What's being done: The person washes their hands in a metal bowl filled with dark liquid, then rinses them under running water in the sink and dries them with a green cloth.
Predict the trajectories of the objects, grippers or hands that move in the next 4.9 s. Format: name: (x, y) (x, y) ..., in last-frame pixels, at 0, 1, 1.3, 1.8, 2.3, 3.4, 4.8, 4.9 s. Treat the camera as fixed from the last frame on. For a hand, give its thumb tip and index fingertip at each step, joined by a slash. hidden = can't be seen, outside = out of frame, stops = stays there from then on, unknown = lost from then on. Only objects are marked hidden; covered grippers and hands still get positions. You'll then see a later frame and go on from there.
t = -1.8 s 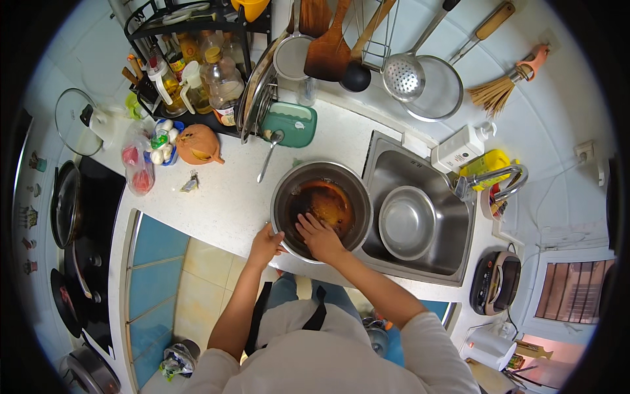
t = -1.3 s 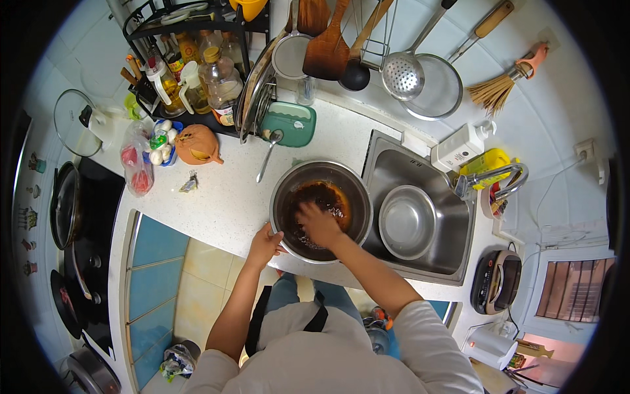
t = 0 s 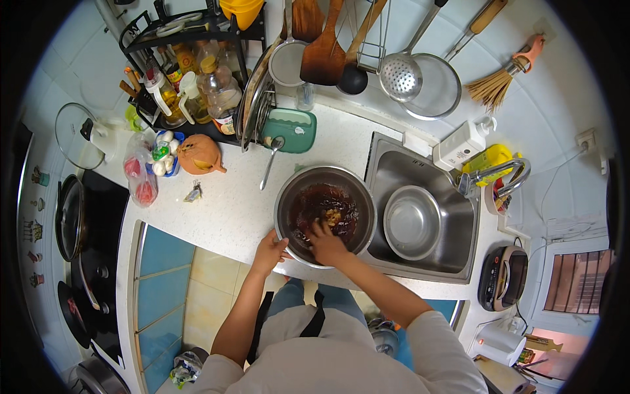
right hand: (310, 249)/(307, 231) (323, 225)/(327, 205) (310, 222)/(310, 201) (302, 234)/(298, 218) (319, 217)/(315, 214) (339, 212)/(342, 215) (333, 203)/(332, 199) (327, 201)/(327, 196)

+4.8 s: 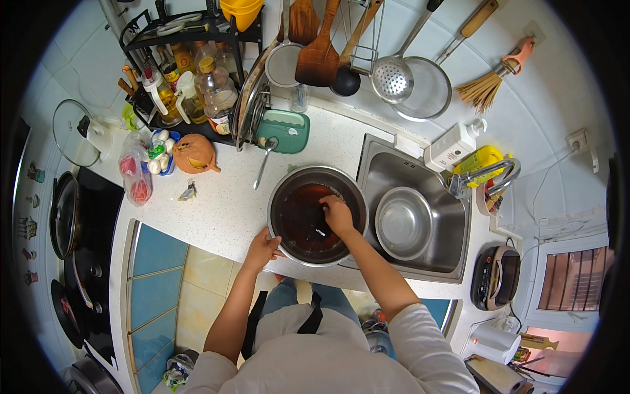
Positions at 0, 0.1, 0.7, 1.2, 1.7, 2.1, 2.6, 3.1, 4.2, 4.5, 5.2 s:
left hand: (281, 237)/(280, 229) (280, 237)/(279, 229) (280, 238)/(279, 229) (280, 238)/(279, 229) (280, 238)/(278, 230) (279, 238)/(278, 229) (280, 238)/(278, 230) (280, 237)/(279, 228) (285, 226)/(285, 219) (286, 222)/(286, 216) (287, 220)/(286, 212)
right hand: (325, 204)/(324, 200) (319, 202)/(319, 197) (301, 231)/(304, 209) (295, 222)/(302, 199) (293, 222)/(302, 198) (299, 241)/(298, 218) (315, 246)/(310, 230) (325, 230)/(320, 219) (331, 236)/(335, 227) (330, 237)/(329, 235) (339, 219)/(338, 216)

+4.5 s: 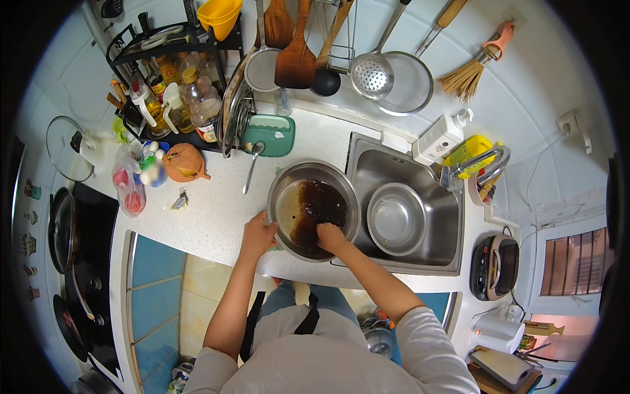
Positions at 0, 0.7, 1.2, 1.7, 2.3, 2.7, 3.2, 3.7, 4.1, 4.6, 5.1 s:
left hand: (277, 224)/(277, 218) (277, 223)/(276, 214) (276, 222)/(273, 215) (274, 221)/(272, 214) (274, 219)/(269, 208) (274, 217)/(270, 208) (273, 217)/(271, 206) (275, 218)/(271, 204) (275, 218)/(270, 203) (274, 218)/(272, 207) (275, 219)/(273, 208)
right hand: (322, 238)/(321, 235) (330, 219)/(329, 216) (327, 218)/(333, 218) (328, 214)/(330, 215) (330, 205)/(328, 207) (317, 228)/(323, 201) (318, 237)/(316, 234) (318, 210)/(312, 211) (325, 205)/(319, 202) (327, 203)/(322, 202) (332, 205)/(329, 201)

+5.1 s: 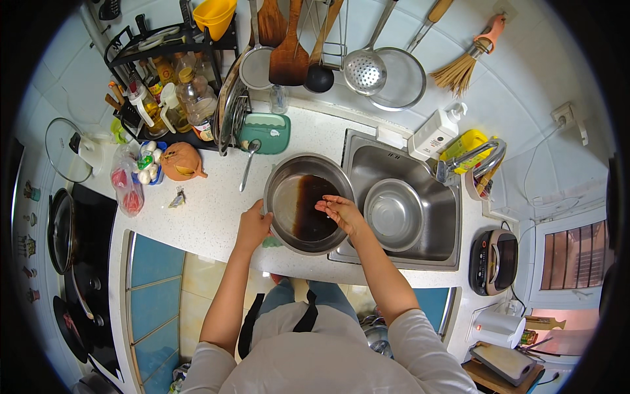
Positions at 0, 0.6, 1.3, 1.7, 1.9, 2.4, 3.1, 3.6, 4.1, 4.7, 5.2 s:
right hand: (328, 201)/(325, 197) (327, 200)/(322, 198) (329, 203)/(324, 197) (316, 203)/(308, 187) (324, 215)/(323, 200) (307, 239)/(307, 238) (286, 228)/(281, 225) (313, 207)/(311, 203) (326, 197)/(321, 195) (325, 201)/(321, 198) (326, 200)/(322, 193)

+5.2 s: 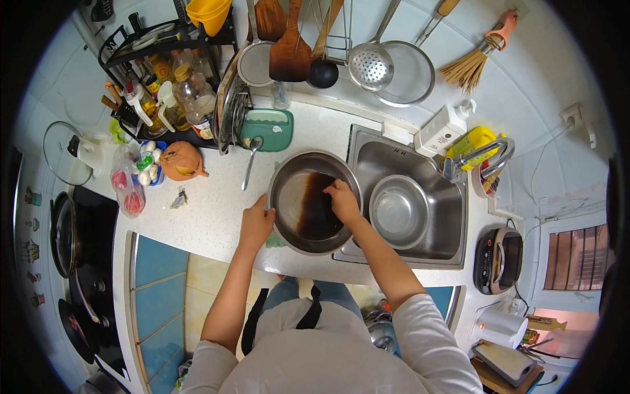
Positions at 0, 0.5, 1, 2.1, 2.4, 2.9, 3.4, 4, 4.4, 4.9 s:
right hand: (331, 198)/(327, 190) (308, 230)/(322, 229) (297, 236)/(293, 233) (313, 198)/(312, 199) (323, 197)/(319, 197) stops

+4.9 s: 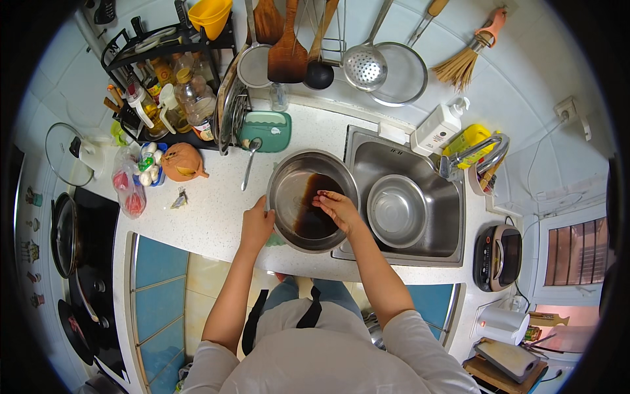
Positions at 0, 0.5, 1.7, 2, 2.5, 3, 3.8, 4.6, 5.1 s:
right hand: (324, 194)/(319, 194) (325, 195)/(319, 192) (293, 236)/(299, 239) (290, 234)/(281, 229) (291, 236)/(287, 228) (311, 212)/(307, 206) (319, 209)/(317, 198) (326, 202)/(322, 198) (323, 204)/(322, 205)

